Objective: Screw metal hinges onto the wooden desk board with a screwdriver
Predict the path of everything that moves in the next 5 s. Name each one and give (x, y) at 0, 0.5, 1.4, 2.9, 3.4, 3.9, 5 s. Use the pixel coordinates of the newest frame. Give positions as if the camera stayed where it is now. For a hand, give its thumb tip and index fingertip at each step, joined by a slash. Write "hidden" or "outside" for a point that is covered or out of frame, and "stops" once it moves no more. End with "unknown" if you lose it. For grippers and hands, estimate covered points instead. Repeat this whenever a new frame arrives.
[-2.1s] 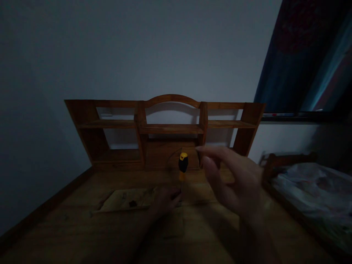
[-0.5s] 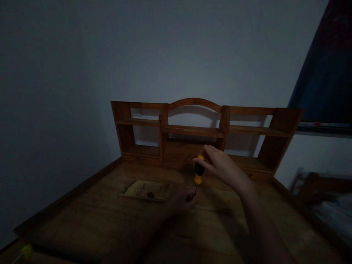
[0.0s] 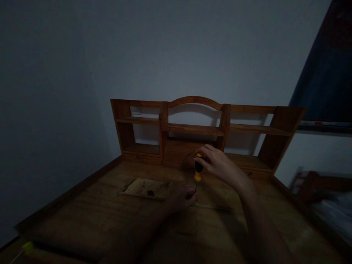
left hand: (196, 195)/(192, 200) (198, 195)/(192, 200) (191, 183)/(190, 197) (200, 196)/(194, 199) (199, 195)/(195, 199) (199, 195)/(196, 200) (200, 198)/(195, 200)
right hand: (197, 159)/(197, 158) (197, 159)/(194, 158) (151, 252)/(136, 249) unknown

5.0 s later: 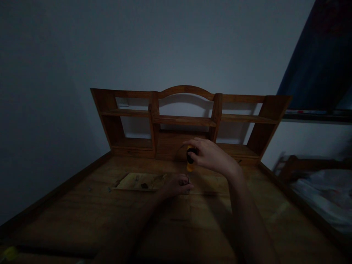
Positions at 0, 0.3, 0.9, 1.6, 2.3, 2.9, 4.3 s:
left hand: (193, 186)/(189, 189) (193, 185)/(188, 189) (193, 185)/(189, 189) (185, 172)/(191, 186) (185, 177)/(188, 176) (181, 180)/(188, 182) (185, 183)/(189, 187)
right hand: (189, 153)/(184, 146) (186, 150)/(190, 148) (189, 150)/(194, 148) (188, 152)/(187, 146) (190, 153)/(186, 146) (189, 154)/(188, 152) (187, 148)/(190, 149)

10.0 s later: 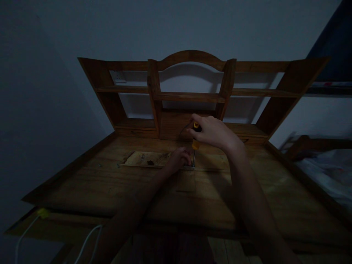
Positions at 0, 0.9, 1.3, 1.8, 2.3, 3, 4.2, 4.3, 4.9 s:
left hand: (184, 161)/(190, 164) (184, 160)/(191, 164) (183, 160)/(191, 164) (183, 160)/(190, 164) (185, 160)/(190, 165) (194, 169)/(190, 165) stops
right hand: (191, 129)/(191, 124) (190, 127)/(194, 125) (190, 129)/(196, 125) (192, 129)/(196, 125) (193, 129)/(195, 126) (191, 133)/(194, 127) (193, 130)/(195, 127) (194, 131)/(194, 127) (198, 134)/(193, 129)

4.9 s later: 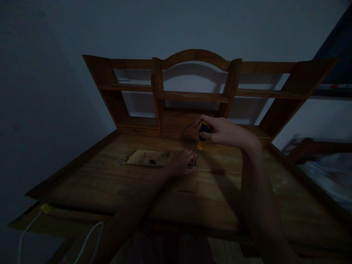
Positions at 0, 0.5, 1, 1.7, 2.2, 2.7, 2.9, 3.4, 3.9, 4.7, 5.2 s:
left hand: (198, 170)/(194, 164) (198, 170)/(193, 164) (198, 171)/(193, 164) (195, 162)/(195, 162) (193, 165)/(196, 164) (193, 166)/(197, 163) stops
right hand: (202, 134)/(197, 129) (199, 135)/(198, 128) (201, 136)/(198, 130) (196, 129)/(198, 129) (197, 131)/(197, 127) (196, 126)/(198, 128) (195, 125)/(199, 126) (194, 130)/(194, 126) (194, 130)/(196, 125) (196, 128)/(196, 125) (198, 125)/(196, 127)

